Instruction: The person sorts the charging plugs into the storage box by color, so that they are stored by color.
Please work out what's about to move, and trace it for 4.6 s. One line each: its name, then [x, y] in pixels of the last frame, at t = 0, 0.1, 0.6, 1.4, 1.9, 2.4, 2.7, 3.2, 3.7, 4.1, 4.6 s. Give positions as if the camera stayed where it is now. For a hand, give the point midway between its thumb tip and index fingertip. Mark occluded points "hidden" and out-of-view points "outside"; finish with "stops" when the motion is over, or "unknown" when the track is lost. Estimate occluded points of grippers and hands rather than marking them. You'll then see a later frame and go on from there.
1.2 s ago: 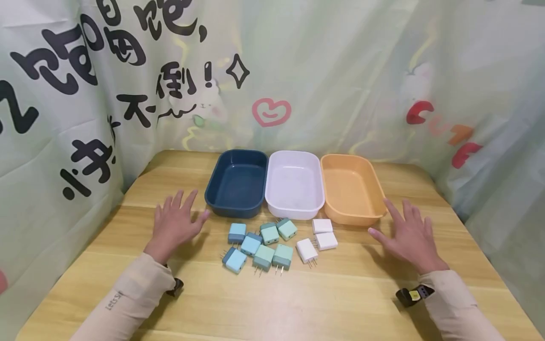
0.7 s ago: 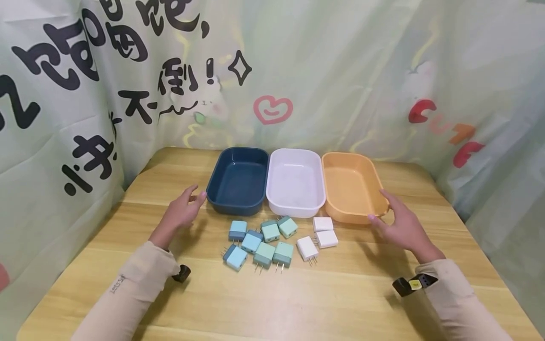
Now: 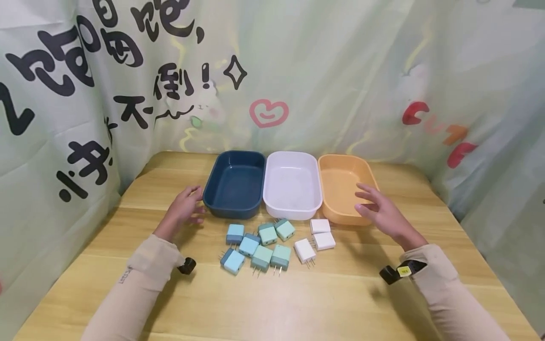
right hand: [362, 194] [356, 194] [339, 191] [315, 196] [300, 200] [286, 203] [277, 209] [264, 226] [254, 238] stops

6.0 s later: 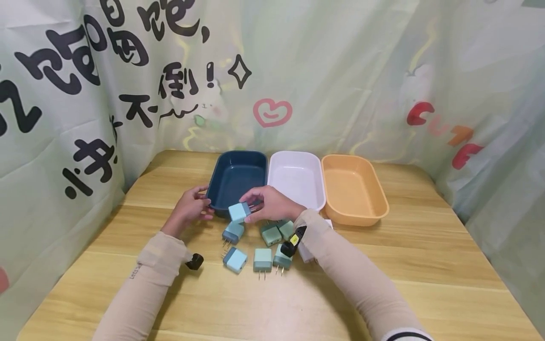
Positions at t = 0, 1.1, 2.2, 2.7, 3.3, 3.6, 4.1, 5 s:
blue charging plug: [240, 212] [239, 189] [229, 202] stops
right hand: [246, 212] [245, 189] [249, 186] [250, 195] [248, 212] [243, 228] [239, 254] [239, 264]

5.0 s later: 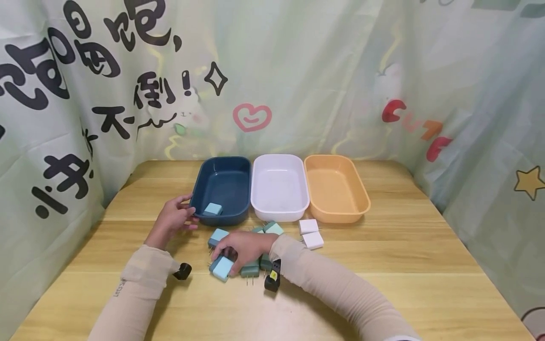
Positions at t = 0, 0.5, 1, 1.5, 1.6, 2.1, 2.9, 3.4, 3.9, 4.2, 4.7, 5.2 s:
blue charging plug: [221, 268] [220, 264] [220, 251] [219, 238] [220, 236] [219, 220] [225, 207] [227, 198] [228, 194] [228, 194] [227, 201] [227, 201]
right hand: [224, 270] [223, 266] [223, 252] [223, 238] [223, 235] [223, 220] [228, 206] [230, 198] [232, 194] [232, 193] [236, 193] [240, 205]

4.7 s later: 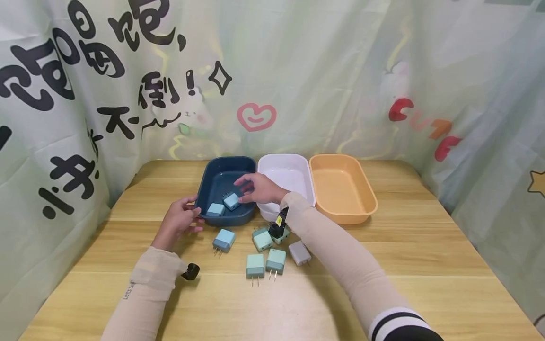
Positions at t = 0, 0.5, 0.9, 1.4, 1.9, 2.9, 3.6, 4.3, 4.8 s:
green charging plug: [255, 266] [255, 266] [255, 266] [255, 266] [255, 267] [245, 272] stops
right hand: [241, 193] [244, 206] [246, 221] [253, 251] [256, 263] [252, 275] [245, 263] [230, 240] [228, 242]

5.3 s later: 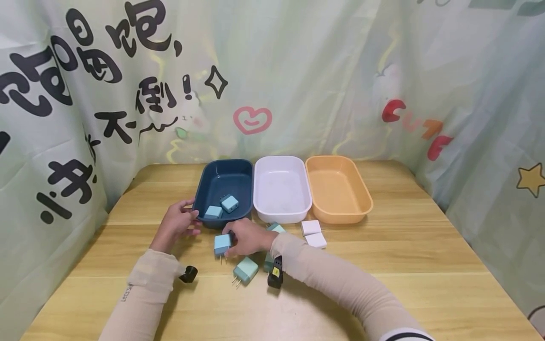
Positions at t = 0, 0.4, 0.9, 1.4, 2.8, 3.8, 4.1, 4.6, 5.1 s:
blue charging plug: [222, 244] [220, 244] [218, 238] [216, 229] [222, 194] [227, 187] [227, 187] [225, 191] [238, 185]
right hand: [227, 247] [225, 247] [224, 240] [223, 231] [228, 196] [232, 189] [233, 188] [234, 186] [236, 192]

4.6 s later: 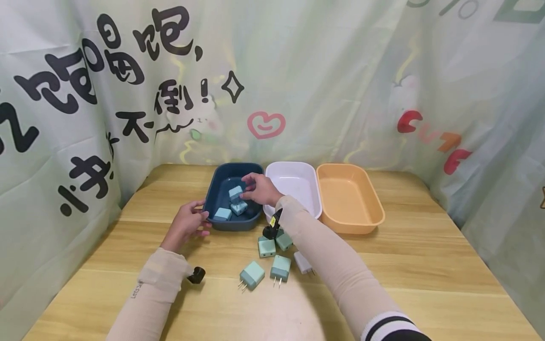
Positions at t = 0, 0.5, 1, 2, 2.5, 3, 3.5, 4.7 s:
blue charging plug: [236, 193] [249, 188] stops
green charging plug: [252, 275] [252, 275] [252, 275] [252, 275] [252, 275] [252, 274] [251, 269] [258, 237]
right hand: [245, 189] [247, 195] [250, 208] [255, 253] [253, 270] [253, 279] [254, 274] [260, 242]

